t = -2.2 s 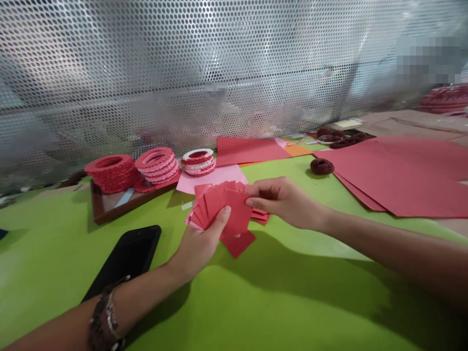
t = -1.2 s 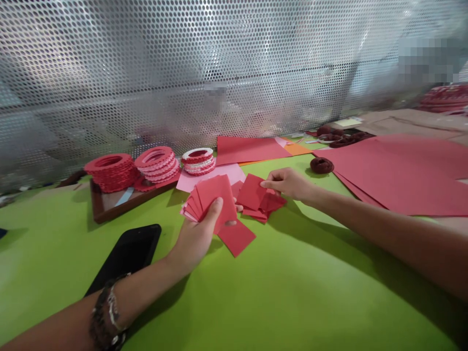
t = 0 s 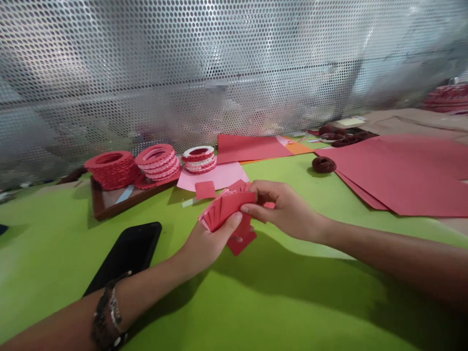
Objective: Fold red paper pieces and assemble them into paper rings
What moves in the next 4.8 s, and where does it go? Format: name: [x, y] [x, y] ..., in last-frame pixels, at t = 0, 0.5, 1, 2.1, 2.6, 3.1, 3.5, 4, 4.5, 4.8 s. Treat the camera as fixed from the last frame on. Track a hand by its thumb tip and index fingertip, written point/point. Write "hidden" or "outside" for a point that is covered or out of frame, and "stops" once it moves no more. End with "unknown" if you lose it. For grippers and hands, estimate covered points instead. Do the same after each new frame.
left hand: [242, 212]/[244, 210] [231, 201]/[241, 207] [237, 207]/[241, 202] [230, 203]/[232, 198] [237, 208]/[238, 206] [238, 216]/[234, 213] [241, 218]/[237, 211] [241, 223]/[240, 216] [243, 221]/[241, 214] [246, 228]/[242, 215]
right hand: [240, 207]/[248, 212] [245, 202]/[260, 211] [247, 193]/[260, 200] [237, 232]/[241, 207] [239, 233]/[244, 213] [240, 233]/[249, 212] [242, 233]/[250, 211] [242, 231]/[253, 214] [244, 229]/[251, 213] [244, 234]/[252, 215]

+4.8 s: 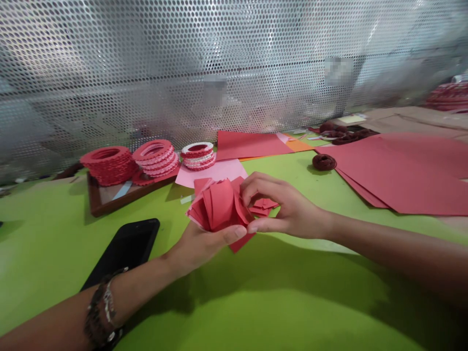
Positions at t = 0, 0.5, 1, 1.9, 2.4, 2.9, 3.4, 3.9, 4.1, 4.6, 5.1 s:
fanned bunch of red paper pieces: [218, 204] [214, 196] [214, 192] [214, 196] [210, 192] [216, 193] [217, 198] [225, 206] [220, 191] [178, 110] [146, 142]
red paper piece: hidden hidden hidden [246, 196] [245, 189] [256, 192] hidden hidden hidden hidden hidden
left hand: [245, 225]/[241, 213] [227, 206]/[226, 200] [225, 203]/[228, 202] [227, 198]/[227, 192] [223, 199]/[224, 187] [223, 197]/[225, 189] [226, 201]/[230, 205] unknown
right hand: [243, 231]/[251, 213] [248, 193]/[249, 200] [256, 203]/[256, 201] [247, 197]/[255, 207] [253, 182]/[266, 196] [260, 176]/[264, 174] [257, 188]/[268, 192] [236, 192]/[229, 199] [222, 189]/[220, 192] [234, 130]/[225, 117] [244, 135]/[241, 144]

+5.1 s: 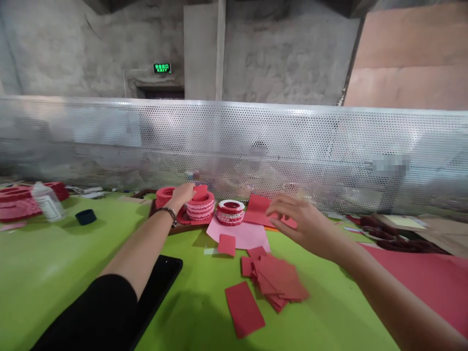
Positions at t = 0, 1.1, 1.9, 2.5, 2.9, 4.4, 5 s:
fanned bunch of red paper pieces: [199, 192] hidden [189, 225] [213, 239] [217, 241] hidden hidden
stack of red paper pieces: [276, 278] [276, 278] [267, 280] [256, 290] [257, 290] [245, 305] [236, 317]
right hand: [271, 219]/[267, 223] [266, 251]/[261, 227] [262, 278]/[250, 255] [259, 307]/[250, 268] [256, 310]/[253, 258] [265, 291]/[265, 267] [242, 289]/[245, 270]

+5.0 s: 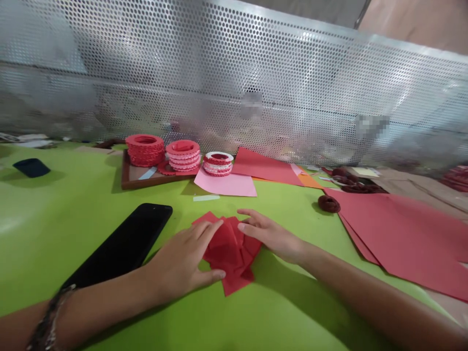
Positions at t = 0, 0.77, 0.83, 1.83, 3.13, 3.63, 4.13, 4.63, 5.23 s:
stack of red paper pieces: [230, 246] [227, 249] [228, 247] [230, 235] [231, 244] [227, 242] [227, 240] [224, 247] [231, 238]
left hand: [225, 271]/[222, 224] [224, 265]/[220, 212] [220, 257]/[219, 208] [220, 239]/[213, 202] [224, 256]/[222, 211] [222, 255]/[222, 210] [224, 253]/[220, 202] [227, 254]/[227, 206] [221, 249]/[233, 228]
right hand: [235, 226]/[235, 212] [231, 255]/[226, 221] [233, 255]/[225, 221] [245, 240]/[227, 211] [243, 271]/[231, 209] [232, 263]/[222, 219] [232, 257]/[222, 223] [228, 244]/[226, 247] [251, 238]/[251, 242]

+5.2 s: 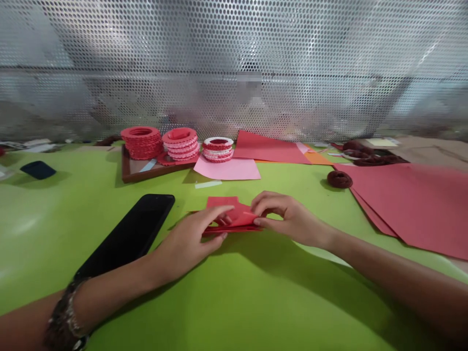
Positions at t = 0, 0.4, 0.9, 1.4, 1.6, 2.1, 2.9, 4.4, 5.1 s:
stack of red paper pieces: [233, 220] [240, 226] [247, 260] [202, 184] [195, 171] [197, 172] [200, 178] [216, 217] [223, 213]
few red paper pieces: hidden hidden [243, 226] [246, 222] [231, 217] [204, 213] [229, 209] hidden hidden
left hand: [225, 232]/[235, 211] [223, 239]/[238, 234] [226, 266]/[241, 271] [192, 177]/[196, 173] [185, 168]/[190, 163] [185, 173]/[189, 164] [189, 178]/[190, 169] [221, 220]/[222, 213] [213, 221]/[222, 192]
right hand: [255, 220]/[255, 224] [257, 212]/[248, 202] [247, 239]/[242, 212] [254, 231]/[242, 207] [235, 222]/[230, 210] [209, 223]/[203, 205] [230, 213]/[217, 198] [226, 216]/[211, 198] [236, 226]/[224, 190]

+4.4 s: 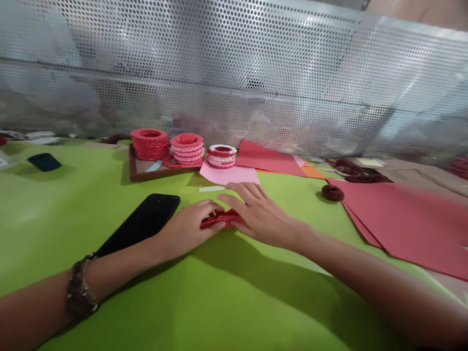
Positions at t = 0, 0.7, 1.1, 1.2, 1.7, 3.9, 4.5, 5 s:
stack of red paper pieces: [221, 219] [228, 216] [225, 222] [224, 223] [228, 218] [220, 228] [225, 231] [230, 229]
left hand: [226, 222]/[226, 217] [218, 223]/[228, 197] [223, 231]/[232, 198] [221, 229]/[230, 197] [219, 228]/[219, 211] unknown
right hand: [231, 219]/[218, 201] [239, 229]/[230, 195] [235, 233]/[226, 200] [236, 229]/[229, 197] [238, 223]/[232, 204] [236, 241]/[215, 209] [236, 223]/[232, 226] [237, 218]/[245, 221]

